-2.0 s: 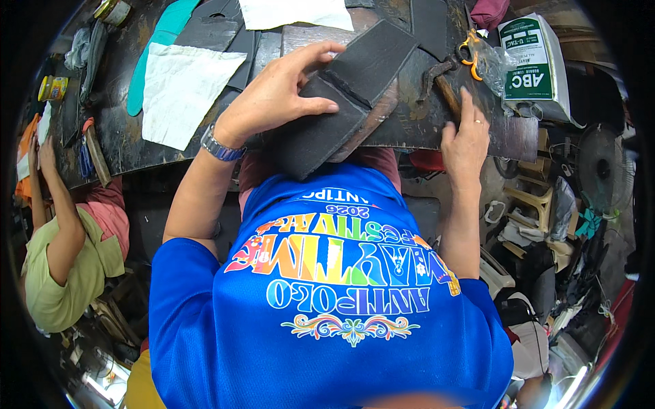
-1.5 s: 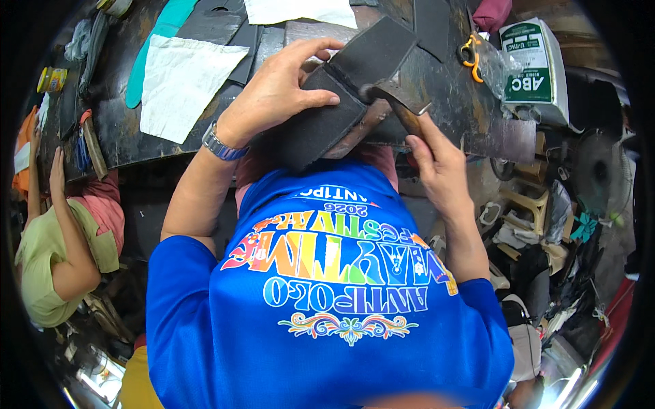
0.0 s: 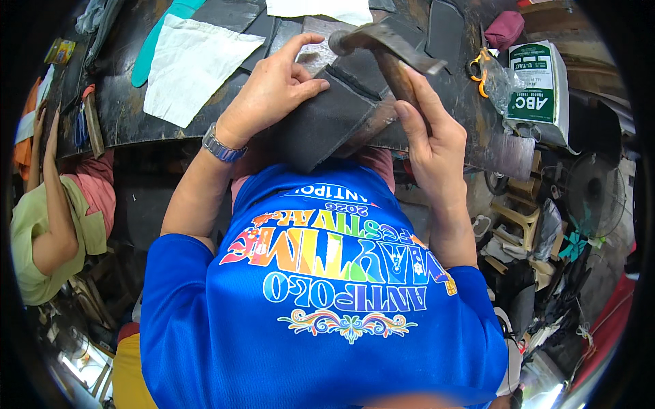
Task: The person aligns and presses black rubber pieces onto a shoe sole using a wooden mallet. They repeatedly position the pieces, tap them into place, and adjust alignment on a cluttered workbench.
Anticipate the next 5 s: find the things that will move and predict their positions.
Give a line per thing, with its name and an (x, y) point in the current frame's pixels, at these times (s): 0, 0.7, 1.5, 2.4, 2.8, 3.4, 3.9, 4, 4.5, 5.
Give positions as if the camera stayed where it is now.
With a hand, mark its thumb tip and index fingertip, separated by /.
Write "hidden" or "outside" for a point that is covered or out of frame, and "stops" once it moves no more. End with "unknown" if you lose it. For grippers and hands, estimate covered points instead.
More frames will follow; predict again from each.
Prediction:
black seamed rubber piece: (343, 97) (347, 93) (444, 29) (444, 31) (437, 21) stops
wooden-handled hammer: (392, 70) (417, 105) (482, 152) (474, 123) stops
left hand: (324, 85)/(322, 39) (321, 86)/(326, 47) (461, 3)/outside (445, 26)/outside (495, 59)/(493, 44) (516, 94)/(509, 70) (523, 107)/(506, 92) (519, 108)/(510, 91) (425, 164)/(435, 160) (260, 91)/(253, 55)
right hand: (389, 108)/(397, 71) (405, 143)/(415, 114) (425, 112)/(464, 92) (420, 105)/(462, 92) (487, 117)/(488, 77) (507, 157)/(501, 104) (500, 166)/(501, 115) (505, 172)/(510, 123) (449, 121)/(487, 98) (418, 104)/(440, 63)

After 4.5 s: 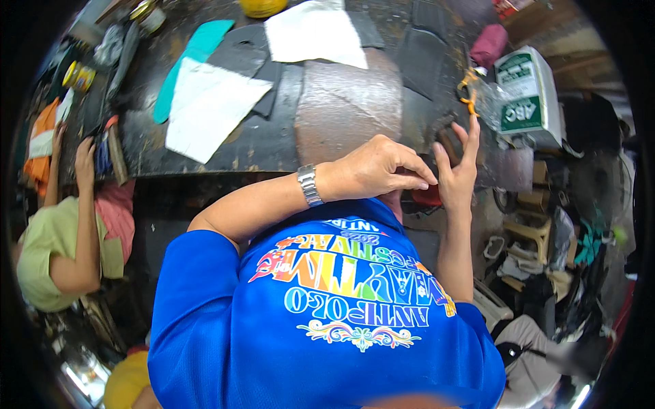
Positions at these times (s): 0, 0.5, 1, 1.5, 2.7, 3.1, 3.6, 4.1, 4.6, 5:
white fabric lining with gray tab: (210, 105) (210, 105) (211, 106) (333, 149) (341, 150) (345, 171) stops
black tongue-shaped rubber piece: hidden hidden (88, 109) (88, 109) (143, 71) (320, 106) (339, 114) (339, 113) (340, 106) (339, 103)
left hand: (421, 186)/(431, 182) (271, 131)/(263, 98) (230, 106)/(227, 103) (362, 139)/(367, 119) (132, 94)/(129, 93) (284, 114)/(291, 113) (316, 129)/(308, 105) (324, 131)/(329, 122) (325, 129)/(332, 118) (325, 127)/(332, 117)
right hand: (443, 144)/(476, 116) (413, 132)/(427, 91) (319, 137)/(333, 79) (380, 125)/(409, 82) (362, 159)/(373, 112) (364, 132)/(404, 86) (367, 124)/(401, 80) (369, 123)/(390, 84) stops

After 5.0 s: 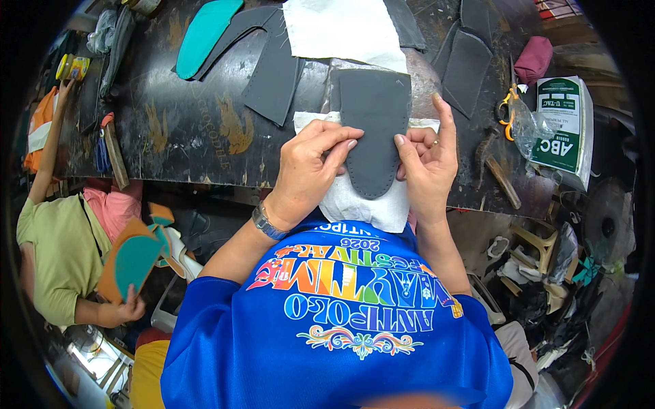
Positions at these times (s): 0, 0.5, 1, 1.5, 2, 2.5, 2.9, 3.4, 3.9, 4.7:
left hand: (350, 143)/(359, 131) (351, 143)/(360, 130) (350, 143)/(358, 132) (348, 147)/(356, 136) (351, 146)/(357, 135) (351, 146)/(357, 135) (351, 144)/(359, 133) (352, 144)/(359, 134) (351, 143)/(357, 133) (256, 120)/(256, 102)
right hand: (399, 140)/(433, 98) (398, 140)/(433, 100) (396, 140)/(430, 100) (394, 145)/(427, 102) (396, 145)/(427, 103) (397, 143)/(428, 102) (397, 143)/(428, 102) (397, 141)/(428, 99) (394, 140)/(422, 98) (478, 164)/(517, 140)

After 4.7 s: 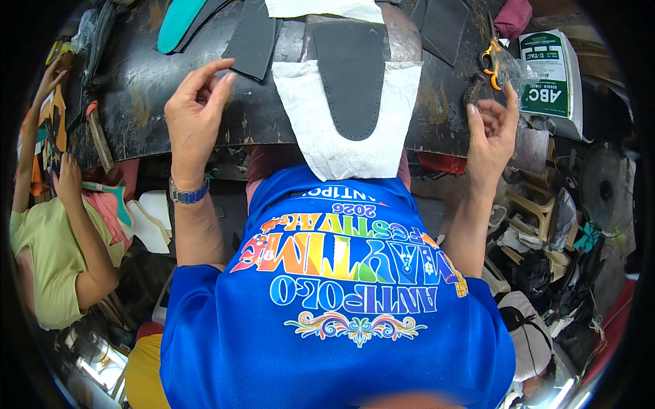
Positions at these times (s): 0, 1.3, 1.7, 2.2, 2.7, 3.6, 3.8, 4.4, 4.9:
wooden-handled hammer: (475, 99) (475, 99) (475, 99) (488, 101) (364, 60) (407, 28) (413, 49) (399, 65) (362, 55)
white fabric lining with gray tab: (350, 133) (354, 131) (354, 131) (357, 124) (353, 125) (361, 122) (357, 122) stops
left hand: (235, 79)/(234, 62) (370, 150)/(379, 115) (372, 153)/(379, 108) (362, 164)/(373, 123) (361, 158)/(372, 121) (360, 159)/(371, 122) (354, 151)/(366, 116) (321, 94)/(307, 48) (326, 84)/(309, 47)
right hand: (467, 109)/(503, 83) (412, 118)/(403, 82) (383, 103)/(375, 60) (480, 134)/(490, 108) (377, 86)/(380, 53) (414, 56)/(421, 26) (414, 66)/(420, 40) (404, 100)/(411, 68) (378, 81)/(377, 43)

